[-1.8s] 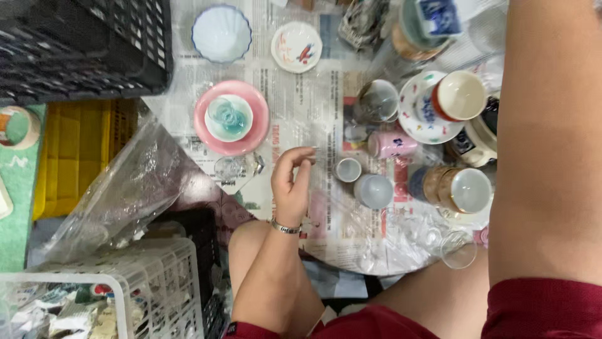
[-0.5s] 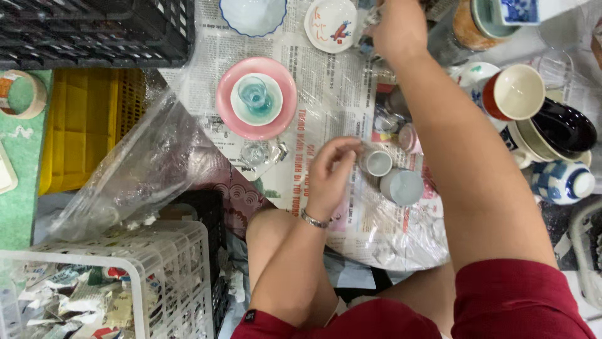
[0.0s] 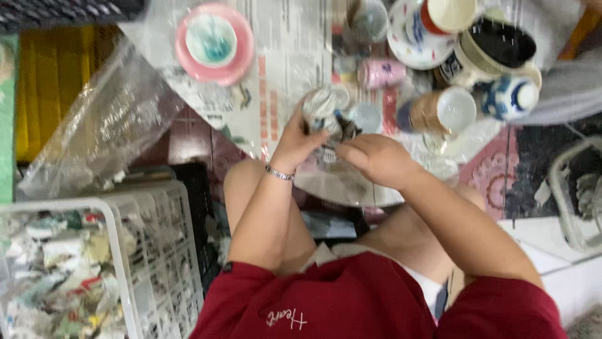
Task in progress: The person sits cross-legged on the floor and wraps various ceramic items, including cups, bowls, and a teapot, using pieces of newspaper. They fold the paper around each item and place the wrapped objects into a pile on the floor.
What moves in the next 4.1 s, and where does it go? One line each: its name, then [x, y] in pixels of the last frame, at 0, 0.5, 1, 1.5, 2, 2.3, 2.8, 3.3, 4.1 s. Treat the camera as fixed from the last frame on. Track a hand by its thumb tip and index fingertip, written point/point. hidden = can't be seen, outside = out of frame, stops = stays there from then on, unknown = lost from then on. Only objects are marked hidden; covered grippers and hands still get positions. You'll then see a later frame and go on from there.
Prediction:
blue-printed newspaper piece: [322, 106] [331, 177] [334, 201] [337, 199] [349, 193] [353, 210] [339, 233] [302, 223] [327, 226]
newspaper piece with red letters and blue stripe: [342, 132] [356, 167] stops
left hand: [328, 128]/[321, 96] [325, 158]/[325, 147] [328, 174]/[328, 160] [336, 184]/[333, 158] [329, 185]/[330, 180] [337, 197]/[338, 187] [310, 215]/[314, 211] [266, 198]/[259, 176] [296, 202]/[305, 187]
right hand: [356, 162]/[336, 146] [352, 187]/[347, 178] [357, 191]/[359, 177] [351, 201]/[348, 179] [365, 179]/[351, 172] [348, 191]/[345, 174] [351, 207]/[342, 184] [382, 186]/[390, 168] [363, 208]/[379, 174]

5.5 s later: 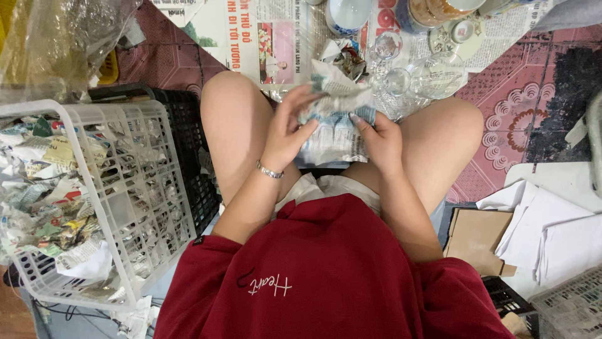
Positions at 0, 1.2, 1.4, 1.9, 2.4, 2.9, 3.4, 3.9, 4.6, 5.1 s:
blue-printed newspaper piece: [336, 122] [330, 149] [325, 147] [330, 149] [331, 143] [322, 144] [328, 150] [319, 170] [340, 124] [337, 118]
left hand: [319, 123]/[309, 90] [313, 124]/[308, 124] [307, 120]/[306, 122] [323, 127]/[307, 128] [323, 134]/[310, 134] [303, 107]/[301, 118] [295, 101]/[295, 108] [331, 118]/[325, 117] [315, 107]/[305, 68] [312, 122]/[316, 106]
right hand: [355, 121]/[353, 115] [347, 139]/[349, 129] [354, 139]/[352, 127] [357, 137]/[349, 127] [359, 132]/[353, 120] [348, 139]/[349, 130] [360, 143]/[358, 136] [351, 165]/[347, 132] [369, 119]/[359, 118] [356, 136]/[355, 123]

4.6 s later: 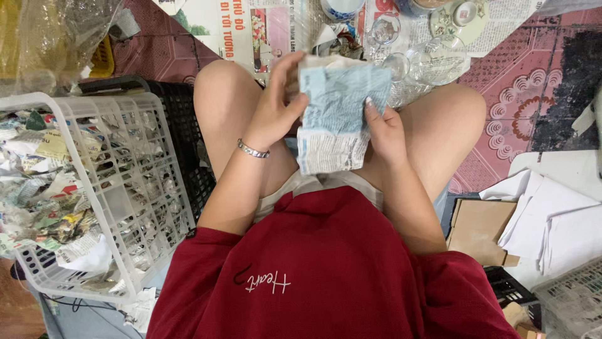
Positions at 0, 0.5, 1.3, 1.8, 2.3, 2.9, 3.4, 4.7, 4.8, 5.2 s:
blue-printed newspaper piece: [339, 113] [336, 107] [335, 133] [334, 124] [331, 119] [334, 112] [345, 102] [276, 27] [284, 15] [284, 21]
small clear glass: [396, 66] [396, 66] [396, 66] [396, 66] [396, 66] [396, 66] [396, 66] [391, 68] [390, 67] [331, 49]
left hand: [312, 96]/[302, 54] [310, 111]/[314, 94] [317, 121]/[318, 94] [317, 116]/[316, 98] [317, 114]/[318, 115] [305, 115]/[321, 101] [323, 120]/[317, 114] [274, 53]/[274, 46] [274, 42]/[265, 33] [277, 40]/[255, 21]
right hand: [368, 109]/[359, 107] [355, 126]/[354, 112] [361, 119]/[360, 102] [354, 115]/[354, 110] [348, 129]/[346, 106] [363, 121]/[357, 115] [350, 122]/[349, 118] [377, 80]/[404, 49] [378, 78]/[399, 45] [336, 63]/[346, 22]

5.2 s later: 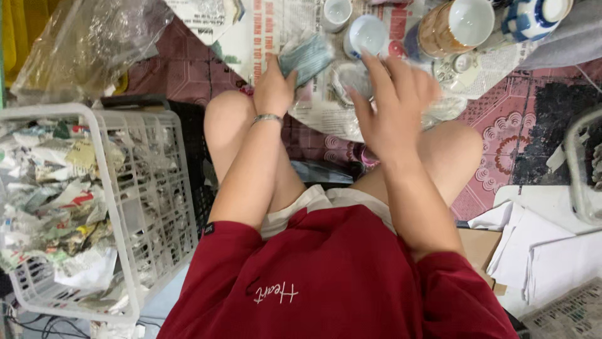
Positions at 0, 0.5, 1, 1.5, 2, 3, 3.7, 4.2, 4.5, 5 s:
small clear glass: [357, 83] [321, 50] [316, 42] stops
newspaper piece with red letters and blue stripe: [346, 87] [353, 91] [359, 95] [336, 119] [335, 132] [338, 130] [330, 118] [338, 132] [314, 104] [301, 101]
white ceramic cup: hidden hidden hidden hidden hidden hidden hidden [355, 132] [368, 108] [372, 98]
left hand: [294, 73]/[275, 57] [298, 71]/[262, 43] [314, 82]/[304, 58] [335, 115]/[335, 97] [339, 121]/[340, 108] [313, 100]/[331, 103] [308, 100]/[317, 99] [311, 100]/[312, 95] [272, 90]/[284, 83] [254, 91]/[268, 80]
right hand: [356, 95]/[368, 61] [329, 75]/[333, 32] [356, 123]/[356, 112] [349, 139]/[363, 120] [351, 133]/[360, 137] [387, 134]/[380, 145] [337, 153]/[345, 137] [367, 137]/[370, 132] [366, 129]/[371, 124] [366, 120]/[365, 116]

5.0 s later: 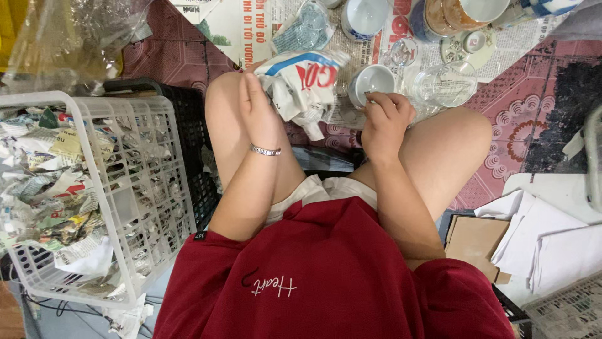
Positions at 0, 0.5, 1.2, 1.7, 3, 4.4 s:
newspaper piece with red letters and blue stripe: [299, 87] [329, 118] [335, 111] [318, 98] [347, 135] [343, 135]
left hand: [247, 75]/[263, 63] [275, 85]/[295, 90] [318, 105]/[318, 99] [325, 122]/[335, 108] [334, 132]/[341, 129] [336, 128]/[344, 109]
right hand: [366, 109]/[365, 104] [358, 129]/[385, 88] [365, 121]/[379, 107] [337, 137]/[341, 116] [390, 113]/[385, 113] [385, 117]/[378, 92]

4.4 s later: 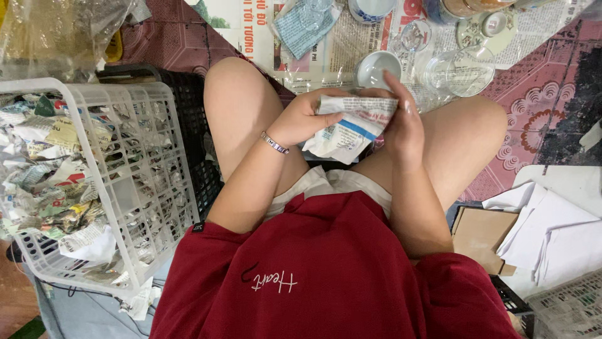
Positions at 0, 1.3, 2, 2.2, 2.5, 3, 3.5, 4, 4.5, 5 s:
small clear glass: [316, 8] [316, 8] [316, 8] [316, 8] [316, 8] outside [319, 21] [321, 22] [335, 25] [335, 25]
newspaper piece with red letters and blue stripe: [348, 126] [349, 114] [347, 119] [339, 99] [318, 76] [301, 29] [303, 31] [315, 32] stops
left hand: [341, 118]/[350, 99] [339, 117]/[339, 83] [333, 116]/[339, 96] [327, 96]/[329, 78] [295, 72]/[294, 63] [284, 38]/[297, 38] [296, 37]/[295, 33] [285, 54]/[298, 48] outside outside
right hand: [394, 107]/[386, 80] [366, 119]/[368, 104] [383, 125]/[366, 111] [382, 105]/[385, 74] [350, 62]/[356, 29] outside [318, 26]/[321, 17] [317, 43]/outside outside outside

